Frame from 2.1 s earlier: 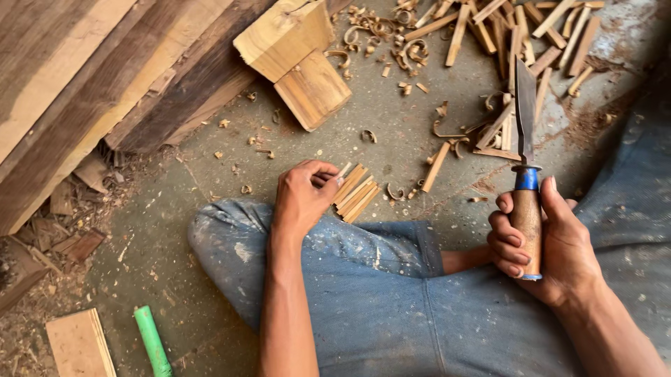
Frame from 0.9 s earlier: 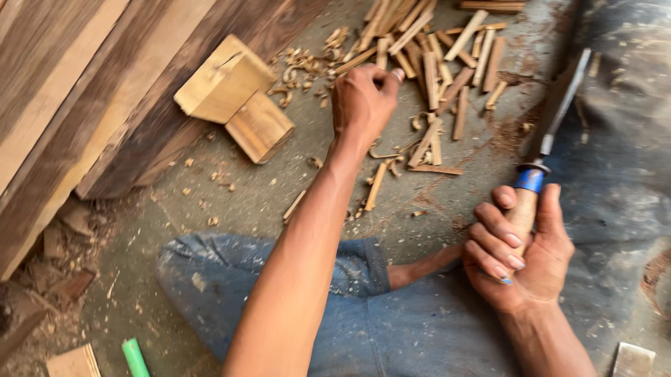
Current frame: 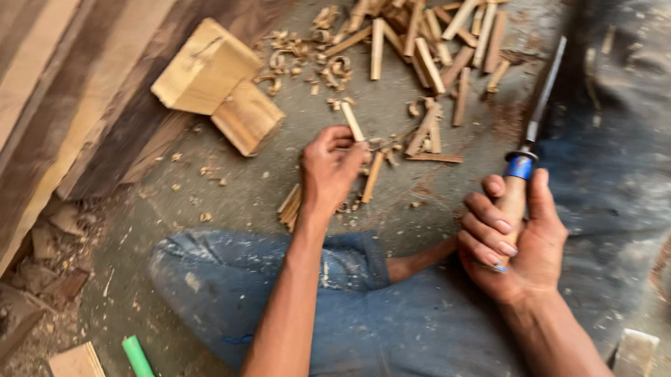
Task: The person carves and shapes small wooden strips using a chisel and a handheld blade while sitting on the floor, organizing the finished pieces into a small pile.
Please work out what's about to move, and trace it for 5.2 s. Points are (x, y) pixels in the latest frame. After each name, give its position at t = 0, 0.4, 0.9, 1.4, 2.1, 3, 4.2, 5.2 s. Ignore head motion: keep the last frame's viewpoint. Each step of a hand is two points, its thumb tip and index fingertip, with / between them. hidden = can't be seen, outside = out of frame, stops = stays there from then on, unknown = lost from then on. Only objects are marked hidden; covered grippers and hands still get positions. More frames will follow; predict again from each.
wide-blade chisel with wooden handle and blue collar: (521, 160) (502, 157) (505, 154) (488, 160) (474, 159) (465, 159) (463, 158) (459, 160)
thin wooden strip: (354, 126) (237, 106) (219, 148) (265, 152) (257, 156) (246, 162) (239, 124) (243, 116)
left hand: (361, 145)/(356, 134) (238, 123)/(234, 120) (223, 167)/(223, 160) (275, 159)/(281, 139) (259, 160)/(248, 118) (268, 166)/(268, 147) (230, 102)/(224, 106) (249, 113)/(241, 115)
right hand: (546, 165)/(500, 188) (530, 160)/(485, 192) (531, 156)/(487, 184) (517, 162)/(471, 191) (503, 159)/(459, 189) (494, 159)/(450, 189) (489, 158)/(450, 188) (486, 161)/(446, 190)

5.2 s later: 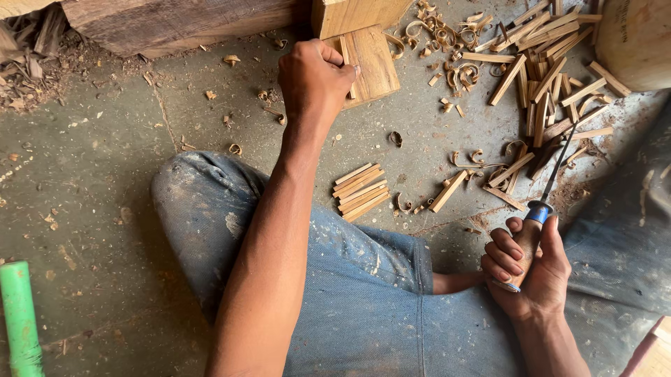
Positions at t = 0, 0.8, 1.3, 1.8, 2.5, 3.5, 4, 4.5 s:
wide-blade chisel with wooden handle and blue collar: (540, 208) (513, 212) (388, 200) (378, 187) (383, 159) (393, 141) (451, 152) (494, 207)
thin wooden strip: (348, 67) (344, 64) (360, 59) (360, 59) (360, 59) (360, 59) (360, 59) (368, 71)
left hand: (350, 66)/(340, 63) (347, 50)/(337, 64) (359, 188)/(360, 136) (371, 194)/(367, 148) (370, 156)/(377, 125) (377, 136)/(387, 108) (365, 119)/(365, 103) (376, 74)/(364, 72)
right hand: (560, 218)/(519, 229) (512, 229)/(478, 237) (397, 213)/(383, 238) (382, 196)/(376, 233) (389, 167)/(384, 206) (399, 165)/(395, 201) (457, 163)/(426, 185) (512, 214)/(477, 239)

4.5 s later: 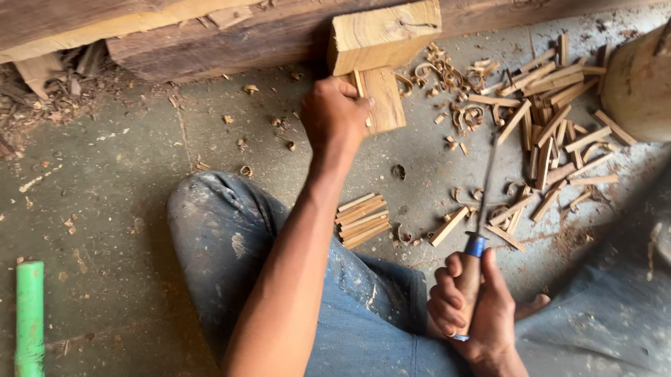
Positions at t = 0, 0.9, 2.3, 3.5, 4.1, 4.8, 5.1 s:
wide-blade chisel with wooden handle and blue collar: (477, 240) (423, 236) (401, 183) (407, 186) (438, 238) (384, 223) (382, 217)
left hand: (371, 102)/(359, 99) (345, 86)/(344, 107) (379, 201)/(380, 171) (361, 179)/(362, 160) (363, 100)/(357, 102) (368, 228)/(371, 187) (366, 213)/(375, 187)
right hand: (495, 249)/(458, 271) (429, 247)/(413, 282) (408, 190)/(402, 227) (416, 193)/(406, 234) (445, 249)/(424, 281) (392, 232)/(387, 273) (388, 222)/(385, 265)

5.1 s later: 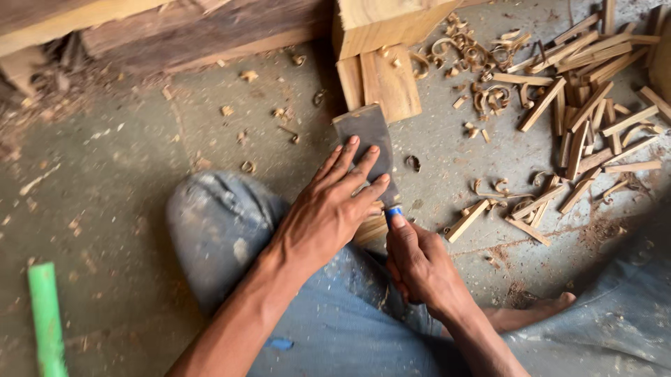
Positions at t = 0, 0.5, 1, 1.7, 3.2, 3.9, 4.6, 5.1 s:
wide-blade chisel with wooden handle and blue collar: (392, 208) (390, 151) (485, 227) (506, 240) (545, 241) (557, 246) (624, 281) (627, 276)
thin wooden strip: (369, 80) (369, 80) (369, 80) (400, 171) (374, 180) (353, 186) (361, 192) (361, 192)
flat wider wooden strip: (576, 151) (576, 151) (576, 151) (576, 151) (576, 151) (576, 151) (576, 151) (560, 135)
left hand: (375, 204)/(384, 175) (372, 147)/(382, 117) (366, 108)/(356, 96) (399, 165)/(405, 134) (370, 182)/(384, 161) (343, 183)/(346, 171) (496, 206)/(497, 193) (552, 146)/(528, 137)
right hand: (399, 214)/(396, 259) (396, 157)/(395, 205) (491, 235)/(478, 272) (519, 254)/(480, 273) (556, 251)/(512, 265) (571, 258)/(527, 273) (637, 295)/(597, 313) (635, 289)/(600, 301)

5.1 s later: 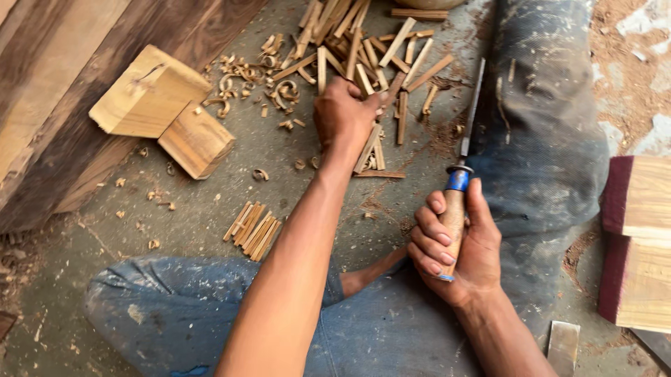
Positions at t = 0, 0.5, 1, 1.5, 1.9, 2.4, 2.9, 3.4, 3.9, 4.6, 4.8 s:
wide-blade chisel with wooden handle and blue collar: (459, 173) (456, 174) (448, 169) (442, 169) (445, 167) (440, 162) (440, 162) (438, 162) stops
flat wider wooden strip: (366, 86) (295, 147) (240, 97) (235, 178) (209, 180) (188, 182) (200, 182) (207, 182) (203, 179) (203, 184) (203, 171)
left hand: (381, 94)/(360, 99) (304, 148)/(306, 143) (253, 103)/(245, 105) (249, 184)/(248, 169) (225, 185)/(226, 167) (205, 182)/(215, 159) (219, 184)/(221, 165) (232, 188)/(229, 176) (229, 186)/(223, 166) (221, 179)/(225, 169) (220, 169)/(218, 163)
right hand: (480, 179)/(443, 208) (479, 177)/(444, 208) (468, 170)/(436, 203) (466, 169)/(432, 201) (470, 164)/(434, 202) (467, 160)/(432, 201) (466, 160)/(432, 201) (462, 159)/(430, 195) (463, 160)/(431, 198) (461, 161)/(430, 195) (457, 160)/(427, 196)

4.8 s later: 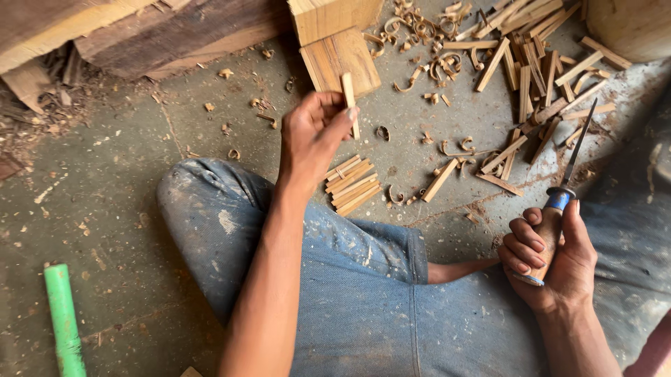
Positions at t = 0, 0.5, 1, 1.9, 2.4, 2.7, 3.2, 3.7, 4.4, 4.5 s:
wide-blade chisel with wooden handle and blue collar: (561, 194) (553, 195) (511, 204) (374, 186) (375, 185) (377, 187) (377, 186) (377, 185) (370, 197) (368, 195)
flat wider wooden strip: (351, 106) (324, 64) (327, 66) (333, 66) (330, 64) (330, 66) (330, 65) (329, 65) (321, 52) (321, 52)
left hand: (353, 112)/(347, 104) (328, 69)/(318, 74) (327, 77)/(320, 80) (337, 77)/(327, 79) (335, 74)/(325, 81) (336, 72)/(327, 81) (336, 72)/(326, 83) (330, 72)/(321, 80) (374, 202)/(348, 153) (368, 196)/(345, 148)
right hand: (583, 201)/(539, 222) (571, 203)/(533, 223) (498, 221)/(478, 224) (378, 196)/(372, 222) (379, 195)/(374, 222) (382, 197)/(376, 223) (381, 196)/(377, 222) (380, 193)/(377, 225) (379, 215)/(371, 234) (375, 210)/(366, 230)

